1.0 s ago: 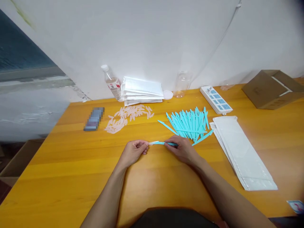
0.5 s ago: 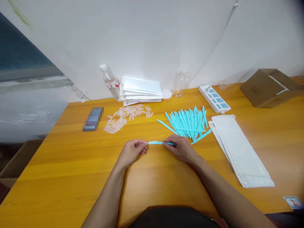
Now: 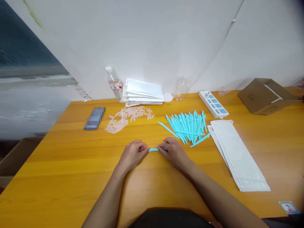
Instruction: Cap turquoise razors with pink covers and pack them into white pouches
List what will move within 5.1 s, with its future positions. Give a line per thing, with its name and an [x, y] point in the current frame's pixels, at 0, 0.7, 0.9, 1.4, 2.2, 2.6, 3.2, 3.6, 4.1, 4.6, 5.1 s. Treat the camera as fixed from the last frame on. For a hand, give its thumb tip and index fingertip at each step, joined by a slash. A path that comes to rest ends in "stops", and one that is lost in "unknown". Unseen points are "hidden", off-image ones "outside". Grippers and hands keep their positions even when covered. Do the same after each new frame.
turquoise razor: [160, 149] [161, 150] [161, 150] [161, 150] [161, 150] [161, 150] [162, 151] [164, 158] [162, 157] stops
turquoise razor: [168, 129] [160, 130] [160, 143] [162, 144] [161, 145] [160, 145] [162, 148] [161, 153] stops
turquoise razor: hidden hidden hidden hidden hidden hidden [184, 133] [185, 133] [162, 133] [163, 135] [164, 139]
pink razor cover: [151, 149] [149, 150] [149, 150] [149, 150] [149, 150] [149, 150] [150, 154] stops
pink razor cover: hidden hidden [125, 125] [147, 143] [148, 145] [151, 146] [151, 150] stops
pink razor cover: hidden hidden hidden hidden hidden hidden hidden hidden hidden [118, 131] [131, 135]
left hand: [149, 147]/[146, 151] [124, 128]/[124, 128] [126, 127]/[127, 127] [144, 142]/[141, 142] [144, 144]/[143, 145] [148, 146]/[147, 147] [153, 155]/[157, 148] [155, 154]/[156, 142] [155, 139]/[154, 138] [120, 133]/[121, 130] [131, 134]/[131, 134]
right hand: [160, 145]/[160, 146] [162, 133]/[162, 135] [164, 145]/[164, 146] [167, 145]/[165, 148] [166, 145]/[165, 149] [162, 145]/[160, 147] [185, 133]/[184, 130] [182, 133]/[181, 131] [162, 139]/[160, 146] [167, 137]/[163, 138] [166, 141]/[166, 146]

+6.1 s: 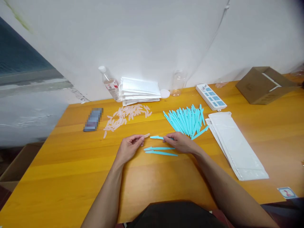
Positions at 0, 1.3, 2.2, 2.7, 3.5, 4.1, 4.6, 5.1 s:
turquoise razor: [161, 153] [161, 153] [161, 160] stops
turquoise razor: [160, 148] [160, 148] [159, 157] [157, 158] stops
turquoise razor: [163, 138] [157, 145] [159, 154] stops
turquoise razor: hidden hidden [180, 127] [167, 133] [158, 137] [159, 141] [160, 150] [160, 150]
pink razor cover: [147, 136] [148, 145] [148, 154] [145, 155] stops
pink razor cover: hidden hidden hidden hidden [143, 136] [149, 141] [148, 152] [148, 152]
left hand: [144, 139]/[145, 138] [150, 147]/[151, 142] [153, 152]/[154, 138] [152, 116]/[152, 118] [141, 136]/[139, 136] [148, 142]/[147, 143] [146, 145]/[146, 148] [143, 124]/[143, 125]
right hand: [164, 138]/[169, 146] [160, 143]/[160, 145] [178, 127]/[178, 127] [172, 134]/[170, 137] [161, 136]/[160, 140] [160, 140]/[158, 142] [166, 131]/[167, 132] [177, 126]/[176, 127]

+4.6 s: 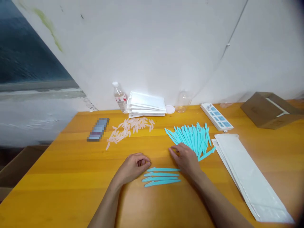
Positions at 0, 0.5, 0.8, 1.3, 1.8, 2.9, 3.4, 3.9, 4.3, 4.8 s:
turquoise razor: hidden [183, 145] [169, 149] [166, 152] [165, 152] [163, 165] [163, 168] stops
turquoise razor: hidden hidden hidden hidden hidden [174, 141] [174, 141] [169, 144] [168, 146] [162, 153]
pink razor cover: hidden hidden hidden [143, 146] [148, 151] [152, 166] [150, 170] stops
pink razor cover: hidden hidden hidden hidden hidden hidden hidden [117, 140] [128, 143] [144, 148]
left hand: [150, 163]/[150, 165] [148, 138]/[148, 139] [150, 130]/[150, 132] [144, 148]/[144, 146] [146, 150]/[145, 151] [149, 165]/[149, 167] [134, 146]/[133, 147] [121, 143]/[120, 139] [125, 143]/[125, 143] [142, 147]/[142, 147]
right hand: [172, 149]/[172, 150] [183, 144]/[181, 145] [174, 149]/[175, 153] [170, 151]/[172, 155] [170, 151]/[172, 155] [167, 166]/[165, 168] [178, 147]/[178, 145] [176, 146]/[175, 149] [170, 148]/[169, 151] [167, 154]/[168, 159]

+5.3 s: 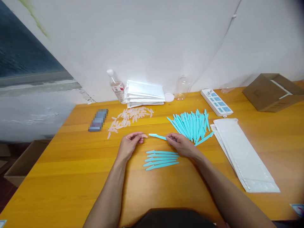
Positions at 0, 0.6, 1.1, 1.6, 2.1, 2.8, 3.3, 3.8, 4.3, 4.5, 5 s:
turquoise razor: [162, 137] [162, 140] [162, 148] [161, 152] stops
turquoise razor: [176, 127] [176, 127] [176, 127] [176, 127] [176, 127] [176, 127] [170, 131] [165, 135] stops
pink razor cover: [145, 136] [147, 140] [152, 148] [151, 152] stops
pink razor cover: hidden hidden [109, 136] [109, 136] [109, 136] [111, 135] [119, 136] [127, 136] [151, 129] [153, 129] [144, 135]
left hand: [143, 135]/[143, 133] [146, 140]/[146, 144] [150, 147]/[150, 150] [150, 153]/[150, 152] [150, 159]/[150, 152] [116, 134]/[114, 134] [113, 136]/[113, 136] [128, 132]/[129, 132] [142, 133]/[144, 130] [152, 128]/[152, 127] [146, 132]/[146, 131]
right hand: [166, 138]/[167, 143] [167, 140]/[167, 144] [166, 147]/[165, 151] [163, 154]/[162, 155] [163, 156]/[160, 153] [178, 132]/[179, 131] [175, 134]/[175, 134] [168, 140]/[170, 142] [169, 136]/[173, 140] [171, 138]/[173, 139] [172, 139]/[173, 139]

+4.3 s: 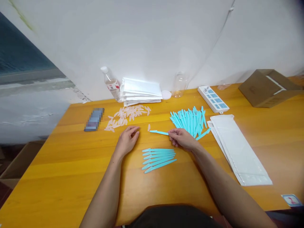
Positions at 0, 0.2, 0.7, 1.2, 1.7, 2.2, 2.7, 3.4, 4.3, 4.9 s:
turquoise razor: [163, 133] [164, 134] [164, 135] [162, 136] [162, 136] [159, 141] [159, 146] stops
turquoise razor: hidden hidden hidden hidden hidden hidden [177, 129] [176, 128] [162, 139] [160, 140]
pink razor cover: [149, 127] [150, 127] [141, 134] [146, 136] [147, 136] [147, 142] [149, 147] stops
pink razor cover: hidden hidden hidden hidden hidden hidden hidden [110, 130] [145, 136] [150, 140]
left hand: [139, 132]/[141, 128] [149, 127]/[150, 125] [143, 130]/[143, 129] [143, 137]/[144, 136] [145, 138]/[146, 137] [146, 143]/[147, 142] [147, 147]/[149, 147] [111, 131]/[109, 130] [142, 137]/[143, 139] [148, 140]/[148, 143]
right hand: [166, 134]/[170, 138] [169, 136]/[170, 137] [169, 137]/[170, 137] [168, 135]/[170, 138] [168, 135]/[170, 139] [163, 141]/[162, 143] [167, 141]/[166, 143] [177, 130]/[178, 128] [165, 138]/[165, 141] [164, 140]/[163, 142]

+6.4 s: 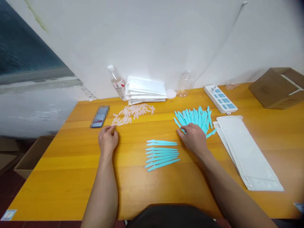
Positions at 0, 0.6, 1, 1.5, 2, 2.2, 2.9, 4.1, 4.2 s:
turquoise razor: [182, 129] [179, 127] [170, 130] [170, 132] [168, 135] [168, 135] [166, 139] [162, 139] [162, 140]
pink razor cover: [113, 127] [117, 130] [135, 130] [139, 131] [144, 131] [146, 131] [153, 137] [153, 137] [152, 139]
left hand: [115, 130]/[115, 126] [117, 133]/[115, 129] [136, 131]/[135, 131] [139, 135]/[141, 132] [146, 134]/[146, 130] [146, 134]/[147, 131] [152, 137]/[154, 136] [150, 146]/[151, 139] [150, 146]/[151, 138]
right hand: [179, 129]/[181, 128] [181, 128]/[180, 131] [172, 131]/[172, 134] [172, 133]/[172, 137] [170, 136]/[170, 139] [170, 136]/[170, 140] [169, 139]/[168, 143] [164, 140]/[162, 140] [163, 141]/[161, 141]

